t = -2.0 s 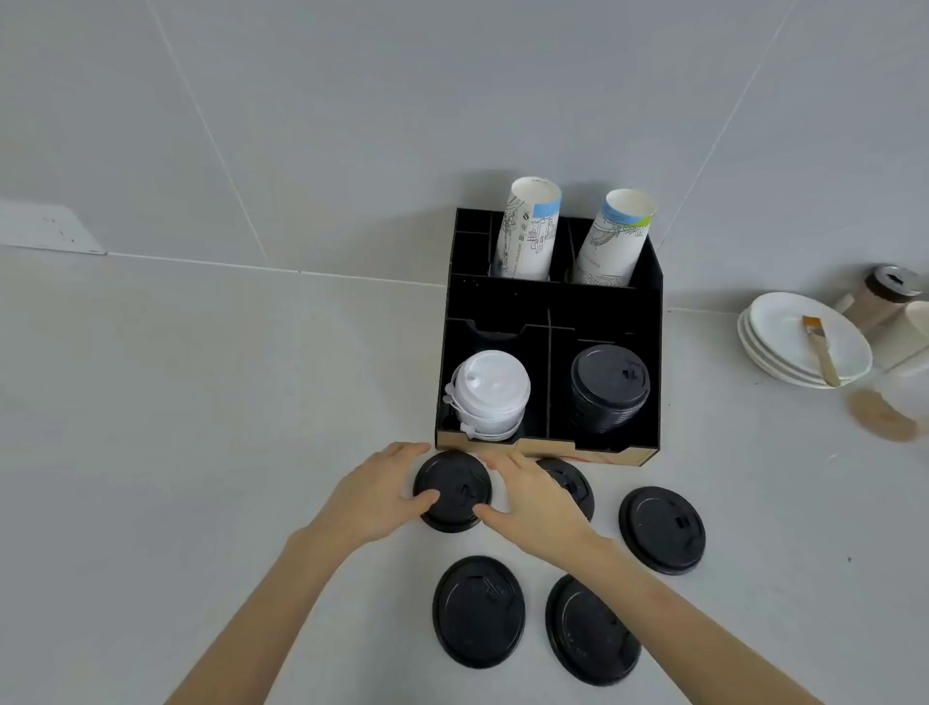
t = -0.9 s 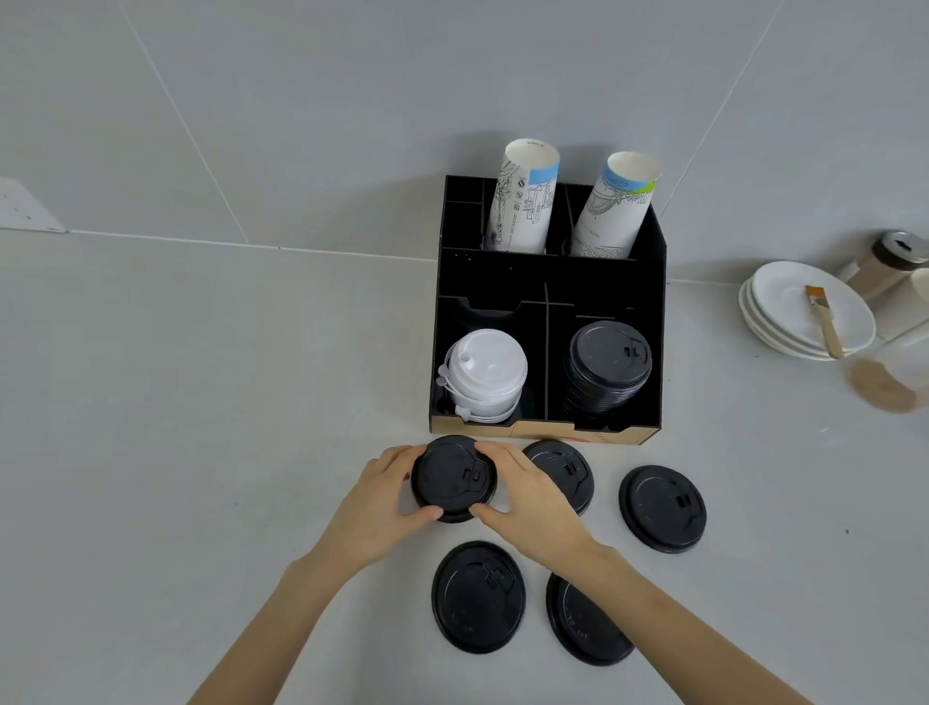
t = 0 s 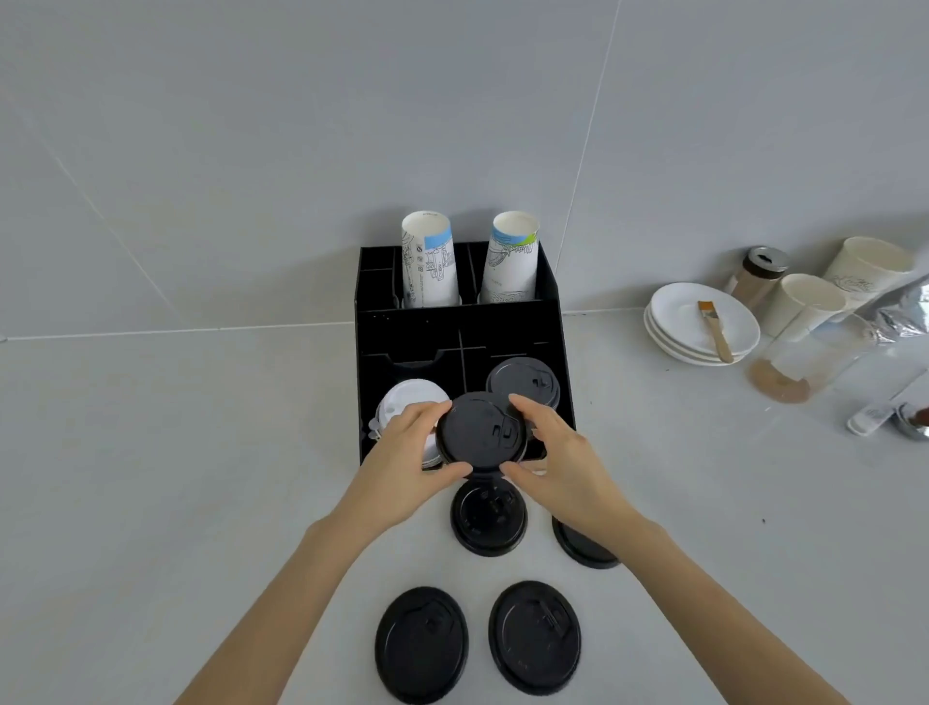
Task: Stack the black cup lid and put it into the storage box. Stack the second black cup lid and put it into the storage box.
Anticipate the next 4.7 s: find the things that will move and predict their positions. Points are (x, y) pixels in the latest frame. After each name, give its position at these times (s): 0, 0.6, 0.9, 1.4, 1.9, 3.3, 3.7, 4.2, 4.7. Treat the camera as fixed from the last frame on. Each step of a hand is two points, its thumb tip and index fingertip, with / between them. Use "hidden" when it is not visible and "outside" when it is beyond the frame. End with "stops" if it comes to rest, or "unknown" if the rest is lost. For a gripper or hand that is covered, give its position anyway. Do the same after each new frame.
black cup lid: (482, 430) (524, 378) (523, 377) (528, 384) (525, 384) (525, 384) (525, 384) (525, 384) hidden
black cup lid: (488, 515) (488, 515) (488, 515) (488, 515) (488, 515) (488, 513) (486, 518) (508, 470) (525, 402)
left hand: (470, 460)/(455, 395) (515, 400)/(497, 346) (515, 399)/(498, 348) (518, 402)/(502, 353) (501, 415)/(482, 362) (480, 541)/(462, 480) (480, 538)/(463, 479) (497, 493)/(487, 432) (519, 424)/(505, 366)
right hand: (503, 456)/(507, 389) (548, 399)/(548, 348) (541, 398)/(541, 352) (546, 404)/(546, 363) (549, 413)/(547, 371) (510, 527)/(500, 475) (510, 530)/(502, 482) (534, 491)/(529, 440) (548, 422)/(549, 378)

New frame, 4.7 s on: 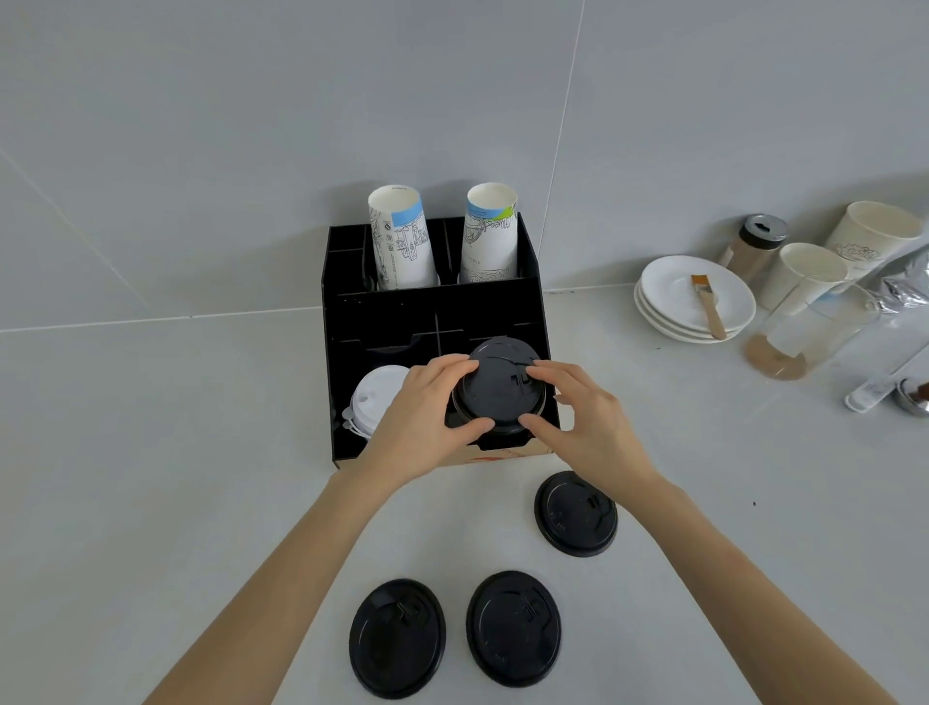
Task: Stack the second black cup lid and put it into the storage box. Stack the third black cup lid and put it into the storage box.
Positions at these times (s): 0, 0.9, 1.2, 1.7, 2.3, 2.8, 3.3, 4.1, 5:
black cup lid: (499, 390) (506, 364) (504, 365) (503, 367) (501, 370) (501, 370) (501, 370) (501, 370) hidden
black cup lid: (396, 637) (396, 637) (396, 637) (396, 637) (396, 637) (396, 637) (401, 633) (410, 557) (489, 366)
left hand: (492, 413)/(479, 352) (490, 385)/(488, 340) (486, 384)/(487, 339) (485, 390)/(484, 343) (429, 445)/(425, 396) (365, 579)/(352, 522) (375, 698)/(359, 596) (397, 593)/(372, 523) (471, 384)/(462, 331)
right hand: (523, 410)/(525, 363) (516, 389)/(532, 355) (514, 392)/(528, 358) (515, 394)/(528, 354) (480, 458)/(480, 405) (418, 595)/(398, 528) (413, 654)/(382, 582) (424, 586)/(406, 506) (499, 388)/(503, 329)

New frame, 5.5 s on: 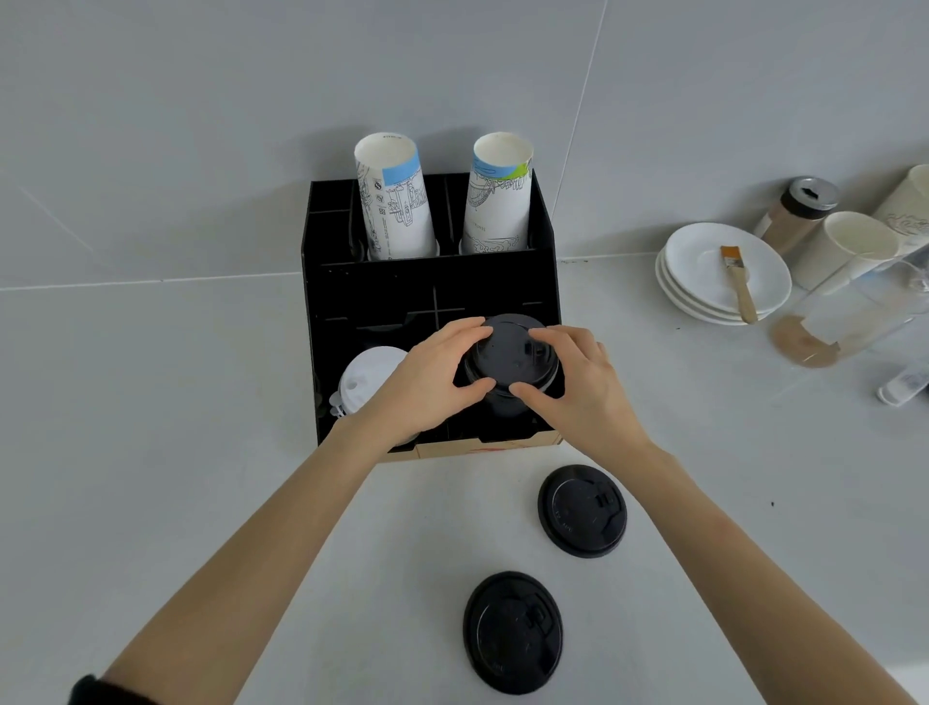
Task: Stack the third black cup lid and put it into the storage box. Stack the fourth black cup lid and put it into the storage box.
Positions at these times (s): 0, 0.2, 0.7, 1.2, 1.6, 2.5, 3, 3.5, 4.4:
black cup lid: (582, 510) (582, 510) (582, 510) (582, 510) (582, 510) (585, 515) (571, 512) (546, 462) (514, 347)
left hand: (494, 375)/(490, 318) (495, 375)/(491, 317) (492, 379)/(488, 319) (515, 411)/(523, 353) (567, 501)/(572, 437) (575, 548)/(572, 475) (564, 538)/(559, 465) (534, 489)/(530, 415) (491, 374)/(495, 328)
right hand: (513, 382)/(528, 325) (509, 380)/(531, 321) (509, 383)/(533, 322) (558, 410)/(579, 347) (597, 486)/(611, 425) (589, 545)/(598, 472) (579, 542)/(586, 471) (555, 496)/(564, 424) (515, 380)/(535, 329)

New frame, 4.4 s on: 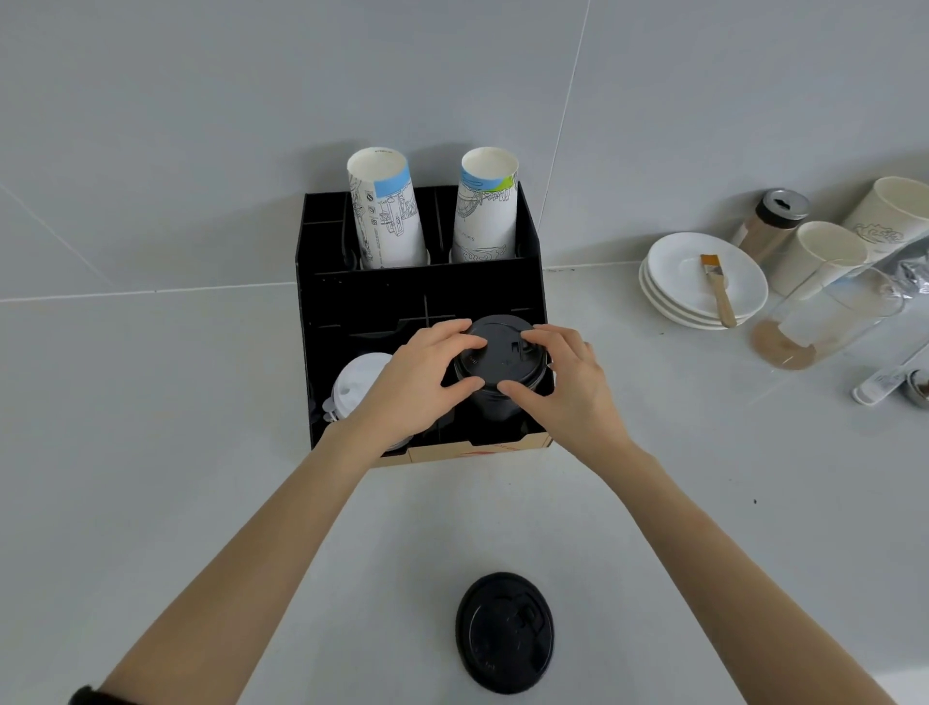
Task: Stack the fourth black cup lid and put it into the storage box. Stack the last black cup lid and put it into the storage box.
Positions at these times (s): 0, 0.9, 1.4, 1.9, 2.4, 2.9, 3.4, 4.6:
black cup lid: (505, 632) (505, 632) (505, 632) (505, 632) (503, 636) (500, 637) (495, 567) (506, 348)
left hand: (480, 377)/(483, 333) (479, 382)/(480, 338) (456, 461)/(459, 411) (469, 593)/(469, 531) (491, 669)/(487, 579) (496, 679)/(484, 573) (485, 608)/(475, 515) (499, 376)/(487, 304)
right hand: (503, 381)/(522, 333) (505, 384)/(525, 332) (530, 461)/(538, 405) (539, 598)/(535, 532) (529, 658)/(518, 572) (517, 673)/(516, 579) (514, 608)/(516, 518) (516, 377)/(534, 316)

